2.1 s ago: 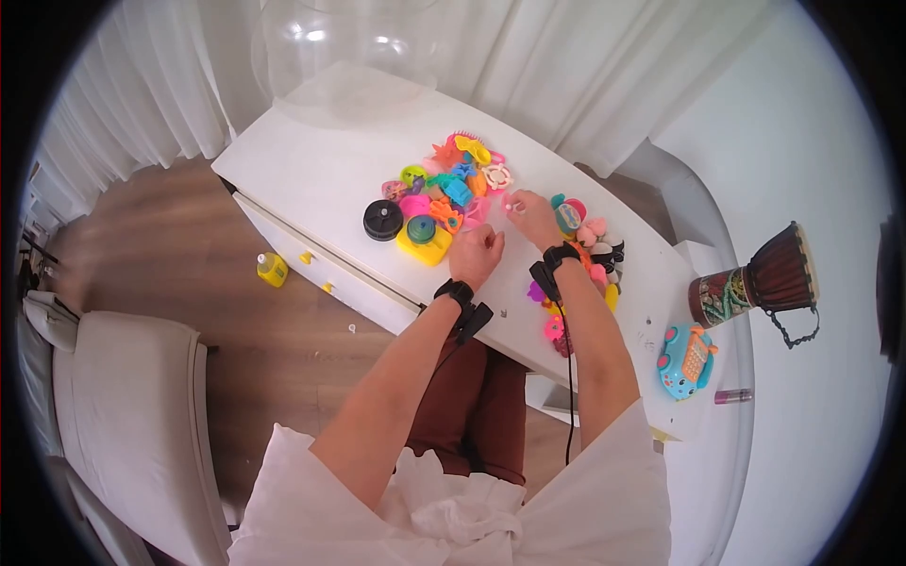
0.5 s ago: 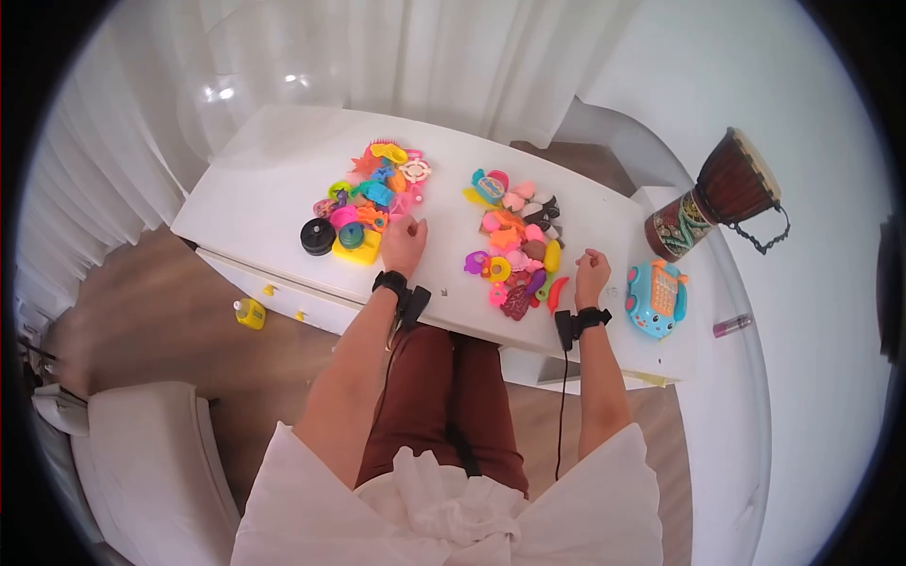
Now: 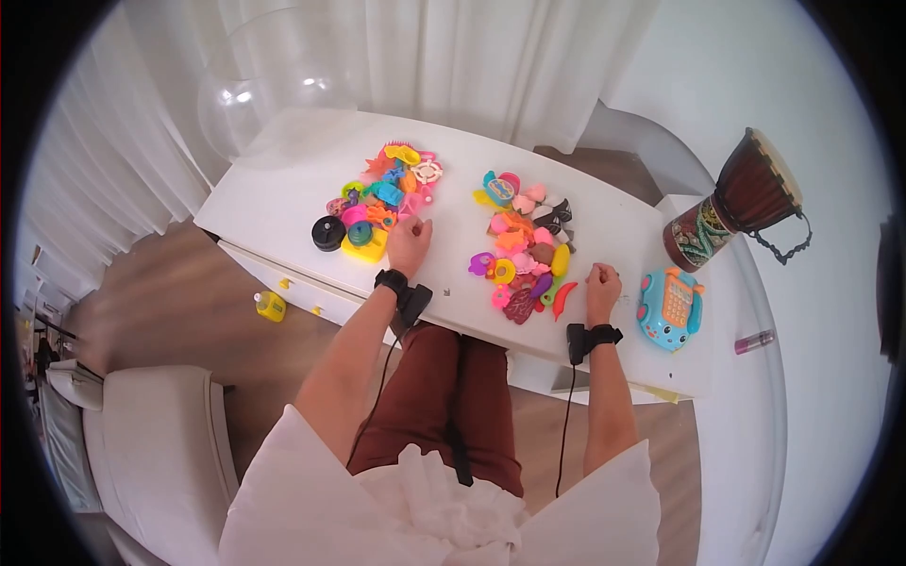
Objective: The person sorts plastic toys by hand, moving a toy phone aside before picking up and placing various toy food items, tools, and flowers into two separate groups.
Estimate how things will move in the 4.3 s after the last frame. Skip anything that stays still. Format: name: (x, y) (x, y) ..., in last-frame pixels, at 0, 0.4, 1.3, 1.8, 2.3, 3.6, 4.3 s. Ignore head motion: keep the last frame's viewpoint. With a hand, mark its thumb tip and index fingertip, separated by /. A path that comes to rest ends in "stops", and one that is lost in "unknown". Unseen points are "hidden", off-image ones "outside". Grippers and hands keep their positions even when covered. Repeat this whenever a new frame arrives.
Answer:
small teal oval toy: (490, 178) (490, 178) (480, 173) (447, 171) stops
purple toy cup: (483, 263) (483, 263) (483, 263) (483, 263) (483, 263) (483, 263) (463, 248)
left hand: (429, 222)/(419, 233) (451, 219)/(440, 225) (479, 168)/(479, 164) (444, 166)/(446, 162) (444, 167)/(448, 162) (477, 276)/(474, 250) (465, 264)/(459, 242)

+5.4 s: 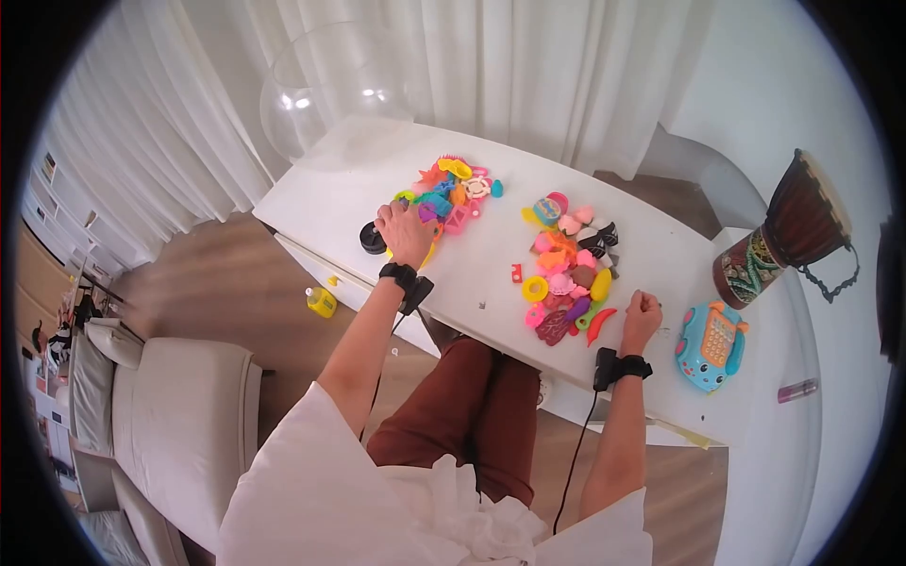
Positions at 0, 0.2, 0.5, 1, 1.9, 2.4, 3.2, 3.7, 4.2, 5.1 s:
small red toy piece: (517, 273) (517, 273) (517, 273) (517, 273) (513, 268) (505, 249) (493, 224) (481, 189) (478, 190) hidden
left hand: (428, 225)/(416, 211) (428, 225)/(420, 211) (441, 231)/(432, 224) (465, 232)/(458, 248) (465, 243)/(458, 254) stops
right hand: (638, 291)/(634, 296) (638, 292)/(635, 297) (639, 292)/(634, 297) (638, 293)/(635, 297) (505, 258)/(513, 250) (506, 262)/(514, 256) (489, 213)/(497, 223) (476, 182)/(479, 192) (471, 184)/(479, 198) (549, 223)/(536, 196)

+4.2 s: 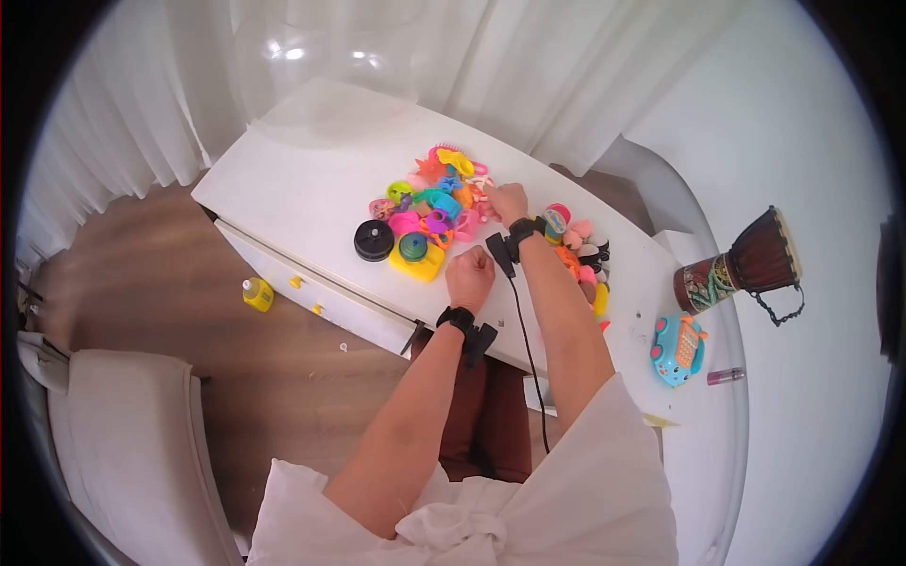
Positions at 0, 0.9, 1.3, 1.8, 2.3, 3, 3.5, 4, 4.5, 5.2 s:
round blue toy cake: (553, 221) (546, 225) (528, 211) (498, 210) stops
pink toy cup: (561, 214) (561, 214) (561, 214) (561, 214) (561, 214) (561, 214) (561, 214) (561, 214) (561, 215) (528, 180)
left hand: (486, 258)/(483, 265) (484, 255)/(478, 267) (485, 256)/(482, 267) (487, 255)/(480, 267) (485, 255)/(479, 267) (485, 255)/(478, 266) (483, 256)/(472, 267) (545, 231)/(534, 230) (561, 207)/(564, 200) (527, 168)/(527, 168)
right hand: (483, 187)/(488, 202) (557, 237)/(547, 208) (534, 224)/(536, 203) (500, 223)/(509, 203) (504, 218)/(511, 205) (630, 299)/(630, 300) stops

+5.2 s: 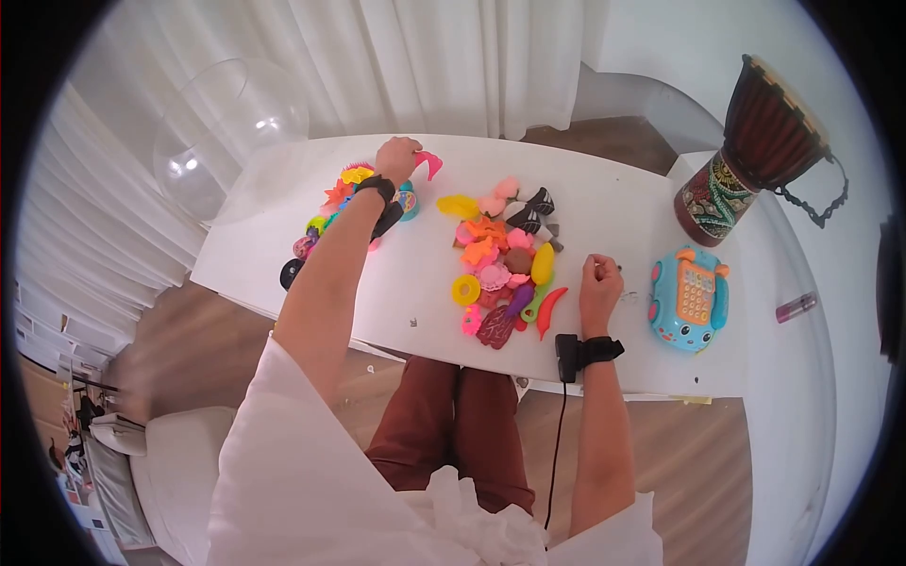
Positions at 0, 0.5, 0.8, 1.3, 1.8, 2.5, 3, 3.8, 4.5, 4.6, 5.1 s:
pink toy cup: (429, 163) (427, 177) (423, 180) stops
yellow toy scoop: (459, 207) (459, 207) (459, 207) (459, 207) (459, 207) (458, 212) (406, 189) (385, 196) stops
left hand: (415, 153)/(419, 153) (412, 162)/(416, 164) (405, 167)/(413, 166) (412, 188)/(414, 185) (437, 219)/(448, 197) (444, 221)/(452, 205) (391, 199)/(395, 178) (374, 210)/(377, 185) (386, 217)/(382, 218) (395, 234)/(387, 241) (384, 241)/(380, 259)

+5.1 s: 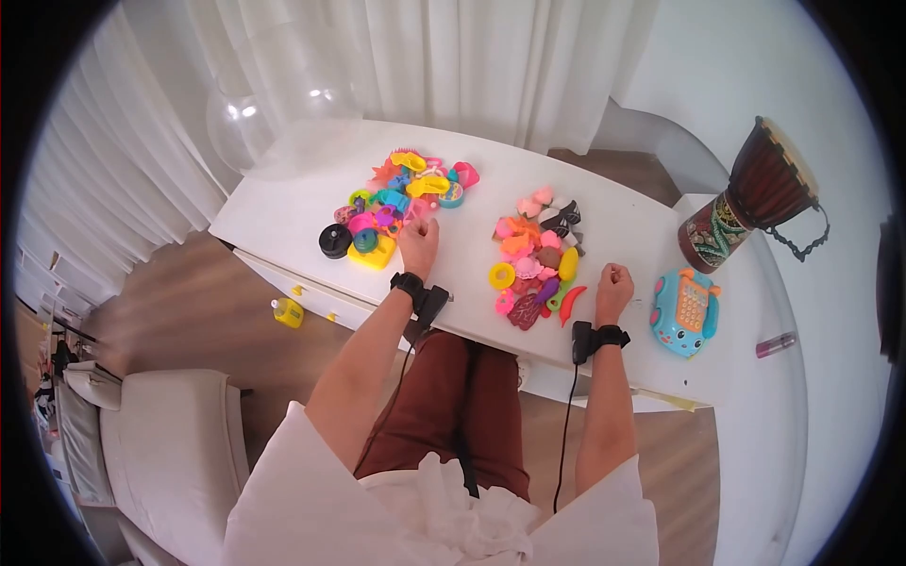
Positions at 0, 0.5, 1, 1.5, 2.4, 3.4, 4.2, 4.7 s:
orange plastic toy: (524, 228) (524, 228) (524, 228) (511, 221) (422, 172) (417, 183) stops
right hand: (608, 266)/(607, 268) (606, 268)/(605, 268) (520, 219)/(531, 218) (513, 224)/(516, 227) (426, 179)/(422, 174) (431, 185)/(424, 176) (577, 234)/(578, 233) (601, 270)/(600, 270)

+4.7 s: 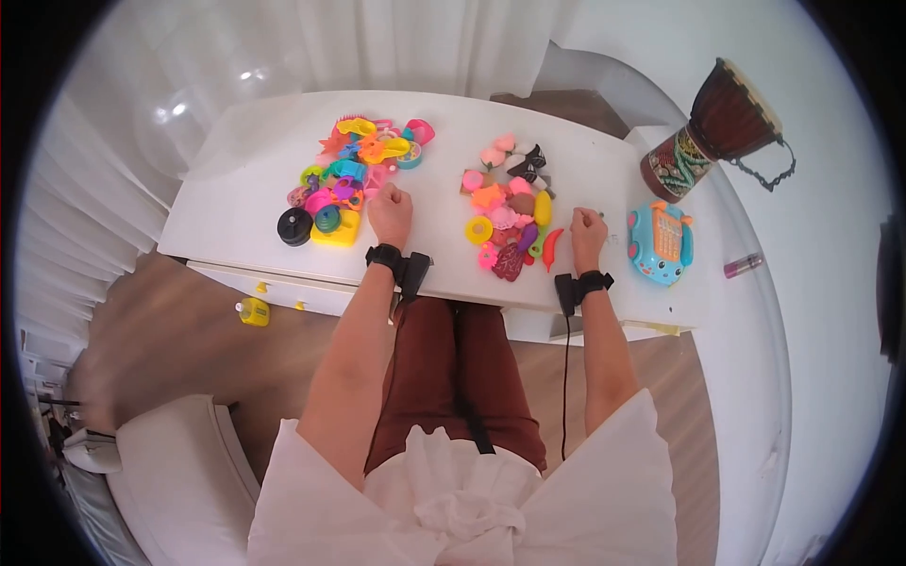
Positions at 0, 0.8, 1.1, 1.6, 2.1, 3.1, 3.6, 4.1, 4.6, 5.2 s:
round yellow toy lid: (478, 229) (478, 229) (478, 230) (411, 215) (317, 193) (329, 190) stops
small hot pink toy: (487, 256) (487, 256) (487, 256) (487, 256) (487, 256) (487, 256) (487, 256) (483, 252) (404, 216) (359, 199)
left hand: (401, 193)/(396, 204) (480, 230)/(467, 209) (480, 240)/(469, 218) (414, 221)/(397, 207) (317, 197)/(305, 193) (338, 189)/(326, 188) (490, 272)/(489, 237) (487, 267)/(485, 241) (408, 224)/(403, 212) (372, 205)/(364, 191)

